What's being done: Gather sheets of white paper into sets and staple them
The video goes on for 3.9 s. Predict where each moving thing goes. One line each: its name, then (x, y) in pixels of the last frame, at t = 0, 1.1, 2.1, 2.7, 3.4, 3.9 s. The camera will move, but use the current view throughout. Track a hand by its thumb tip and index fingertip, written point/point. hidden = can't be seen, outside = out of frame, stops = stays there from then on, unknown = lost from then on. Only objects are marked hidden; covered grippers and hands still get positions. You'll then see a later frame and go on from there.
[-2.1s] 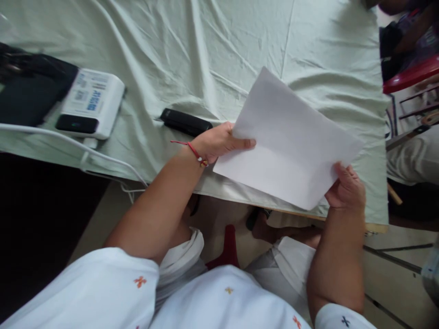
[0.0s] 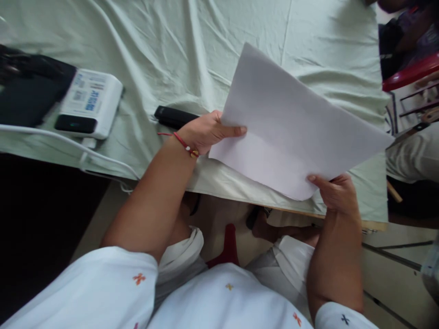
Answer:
stack of white paper sheets: (292, 128) (297, 113) (288, 127) stops
left hand: (251, 129)/(249, 122) (270, 139)/(265, 155) (274, 153)/(271, 157) (281, 161)/(282, 159) (271, 158)/(270, 160) (274, 156)/(273, 154)
right hand: (308, 175)/(315, 170) (311, 149)/(306, 151) (304, 149)/(288, 157) (303, 149)/(286, 156) (295, 153)/(282, 163) (296, 152)/(284, 158)

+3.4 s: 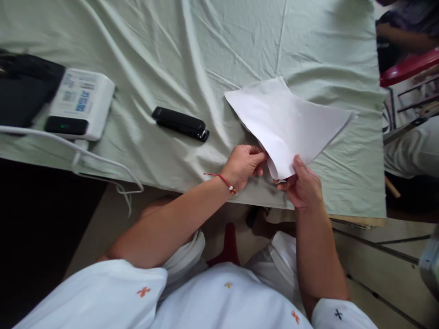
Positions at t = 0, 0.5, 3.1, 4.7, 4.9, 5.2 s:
stack of white paper sheets: (285, 124) (284, 125) (313, 119) (281, 128) (282, 130) (285, 126)
left hand: (269, 156)/(267, 159) (272, 154)/(270, 153) (252, 125)/(240, 135) (206, 120)/(213, 120) (211, 117)/(216, 117) (213, 119)/(215, 111)
right hand: (293, 151)/(280, 161) (294, 150)/(282, 156) (322, 168)/(326, 163) (293, 154)/(298, 154) stops

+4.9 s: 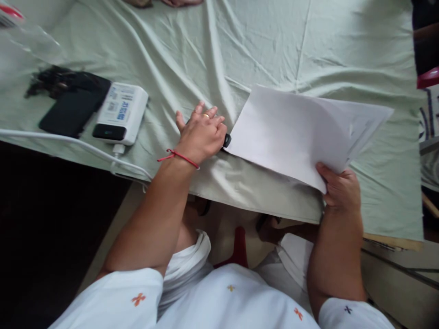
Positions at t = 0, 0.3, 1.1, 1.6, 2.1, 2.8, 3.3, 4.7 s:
stack of white paper sheets: (302, 137) (305, 133) (312, 134) (311, 144) (319, 139) (321, 137) (330, 125) (328, 131)
black stapler: (206, 133) (206, 134) (195, 125) stops
left hand: (231, 124)/(235, 123) (234, 126)/(234, 118) (246, 101)/(241, 92) (270, 140)/(259, 145) (274, 134)/(251, 148) (263, 128)/(255, 143) (266, 117)/(261, 121) (263, 148)/(259, 139)
right hand: (315, 163)/(320, 162) (315, 162)/(320, 161) (331, 167)/(337, 167) (342, 163)/(343, 162) (354, 162)/(354, 162) (354, 162)/(355, 164) (356, 163)/(357, 160) unknown

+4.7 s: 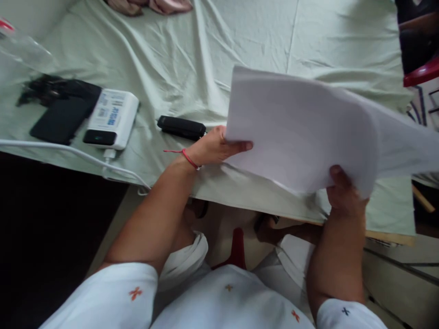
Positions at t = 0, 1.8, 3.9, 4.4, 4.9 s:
stack of white paper sheets: (312, 131) (281, 132) (288, 124) (307, 147) (320, 127)

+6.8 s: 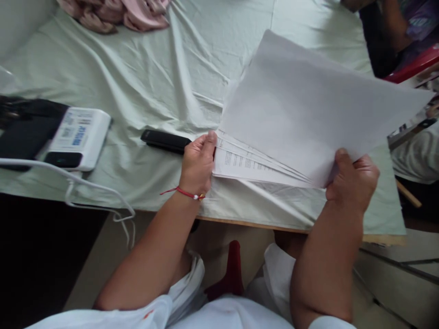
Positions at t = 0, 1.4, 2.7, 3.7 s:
stack of white paper sheets: (305, 114) (307, 103) (297, 124) (306, 140)
left hand: (219, 123)/(217, 146) (232, 140)/(217, 126) (236, 149)/(232, 139) (238, 147)/(232, 134)
right hand: (338, 151)/(341, 149) (335, 161)/(355, 152) (323, 164)/(343, 153) (313, 166)/(333, 152)

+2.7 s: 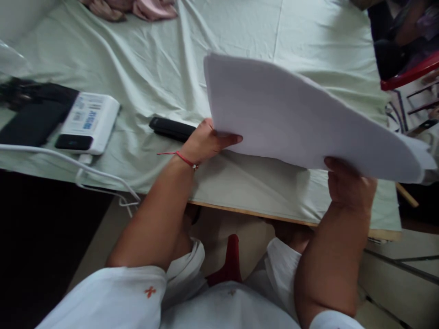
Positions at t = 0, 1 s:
stack of white paper sheets: (302, 117) (310, 133)
right hand: (325, 157)/(345, 148) (316, 158)/(335, 147)

